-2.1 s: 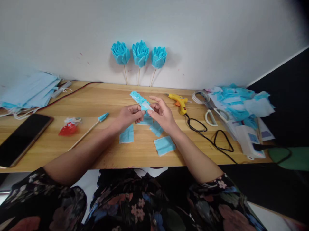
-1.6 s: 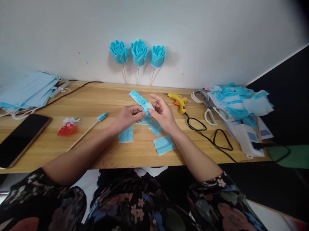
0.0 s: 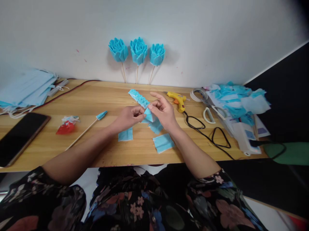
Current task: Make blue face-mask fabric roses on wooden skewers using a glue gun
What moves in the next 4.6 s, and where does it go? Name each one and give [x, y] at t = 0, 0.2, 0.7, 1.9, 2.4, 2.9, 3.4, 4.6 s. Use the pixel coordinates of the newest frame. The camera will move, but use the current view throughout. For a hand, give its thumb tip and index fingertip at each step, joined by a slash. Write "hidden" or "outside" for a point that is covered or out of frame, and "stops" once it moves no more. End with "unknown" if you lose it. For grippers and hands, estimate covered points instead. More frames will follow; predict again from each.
small folded blue mask fabric piece: [149, 114] [148, 111] [145, 104] [147, 105] [144, 105] [146, 111] [147, 114] [145, 114]
left hand: [147, 116]/[141, 119] [146, 113]/[141, 116] [144, 108]/[139, 112] [145, 109]/[142, 112] [144, 107]/[139, 111] [147, 111]/[140, 116] [149, 115]/[143, 118] [145, 110]/[142, 114]
right hand: [148, 105]/[149, 93] [153, 100]/[152, 89] [145, 109]/[147, 91] [145, 110]/[145, 95] [146, 109]/[146, 94] [149, 105]/[146, 100] [149, 107]/[148, 107] [149, 109]/[146, 110]

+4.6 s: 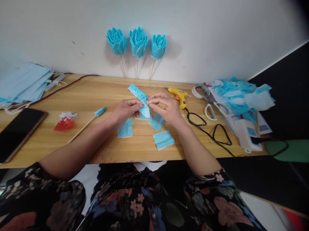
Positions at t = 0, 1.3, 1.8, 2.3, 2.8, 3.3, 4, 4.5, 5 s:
small folded blue mask fabric piece: [145, 110] [145, 110] [145, 111] [141, 101] [142, 101] [143, 101] stops
left hand: [145, 106]/[142, 110] [147, 106]/[143, 111] [147, 107]/[144, 110] [140, 97]/[138, 103] [142, 99]/[140, 104] [143, 100]/[142, 104] [145, 102]/[143, 106] [146, 102]/[144, 107] [146, 106]/[143, 108]
right hand: [149, 104]/[146, 105] [147, 104]/[145, 95] [147, 105]/[144, 96] [149, 105]/[143, 97] [145, 107]/[141, 108] [145, 105]/[146, 106] [145, 105]/[147, 105] [147, 104]/[148, 94] [147, 103]/[148, 91]

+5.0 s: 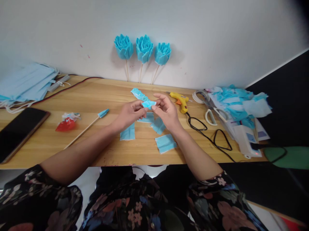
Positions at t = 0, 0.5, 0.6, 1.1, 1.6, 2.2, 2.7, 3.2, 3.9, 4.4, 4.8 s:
small folded blue mask fabric piece: [149, 104] [151, 105] [151, 104] [150, 106] [152, 105] [150, 108] [151, 110] [151, 106] [149, 107] [151, 106] [149, 109]
right hand: [151, 106]/[152, 95] [149, 109]/[149, 96] [149, 109]/[149, 96] [150, 109]/[147, 98] [150, 109]/[148, 97] [153, 104]/[150, 96] [152, 105]/[150, 97] [149, 110]/[147, 97] [152, 108]/[147, 97] [149, 111]/[148, 95] [148, 114]/[144, 97]

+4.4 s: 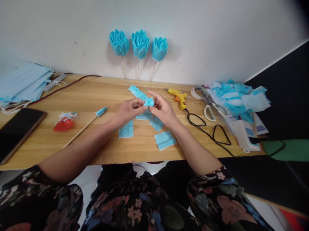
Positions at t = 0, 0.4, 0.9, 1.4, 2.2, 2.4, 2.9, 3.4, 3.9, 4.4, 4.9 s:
small folded blue mask fabric piece: [149, 103] [147, 106] [146, 108] [148, 102] [149, 104] [149, 105] [148, 107] [149, 108] [148, 110] [149, 106] [147, 103]
right hand: [147, 108]/[146, 92] [146, 111]/[142, 95] [149, 104]/[145, 96] [150, 102]/[148, 94] [148, 102]/[146, 94] [147, 104]/[146, 95] [147, 103]/[145, 97] [148, 102]/[147, 94] [148, 102]/[145, 96] [145, 106]/[145, 94] [152, 98]/[146, 92]

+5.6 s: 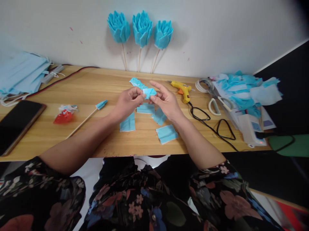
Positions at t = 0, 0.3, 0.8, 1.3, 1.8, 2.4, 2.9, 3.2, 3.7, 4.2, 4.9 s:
small folded blue mask fabric piece: [149, 93] [149, 93] [148, 93] [150, 97] [150, 100] [150, 98] [151, 98] [151, 97] [153, 95] [150, 106] [157, 93]
left hand: [146, 96]/[141, 99] [146, 95]/[140, 98] [145, 95]/[140, 99] [148, 99]/[144, 103] [149, 98]/[144, 104] [146, 97]/[143, 102] [146, 95]/[142, 101] [144, 93]/[141, 98] [134, 79]/[131, 91] [148, 95]/[146, 99] [143, 91]/[140, 96]
right hand: [149, 96]/[148, 83] [149, 96]/[149, 82] [155, 90]/[151, 82] [154, 91]/[151, 81] [149, 96]/[150, 84] [152, 92]/[150, 85] [154, 91]/[151, 87] [154, 91]/[151, 86] [156, 89]/[154, 84] [148, 98]/[147, 87] [158, 87]/[156, 81]

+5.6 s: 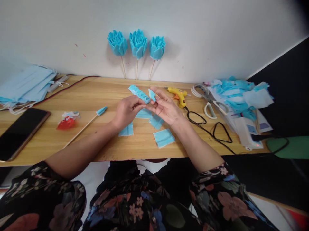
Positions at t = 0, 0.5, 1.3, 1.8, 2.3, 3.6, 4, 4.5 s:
small folded blue mask fabric piece: [152, 95] [159, 91] [141, 114] [146, 121] [146, 121] [142, 112] [135, 101] [129, 98]
left hand: [147, 104]/[146, 108] [106, 83]/[111, 91] [97, 167]/[101, 155] [141, 113]/[136, 114] [144, 111]/[137, 116] [140, 110]/[139, 115] [131, 103]/[131, 109] [126, 99]/[127, 105]
right hand: [153, 97]/[152, 89] [159, 91]/[158, 88] [138, 105]/[136, 99] [136, 110]/[134, 104] [139, 112]/[136, 106] [144, 107]/[141, 101] [176, 88]/[173, 89] [180, 100]/[184, 98]

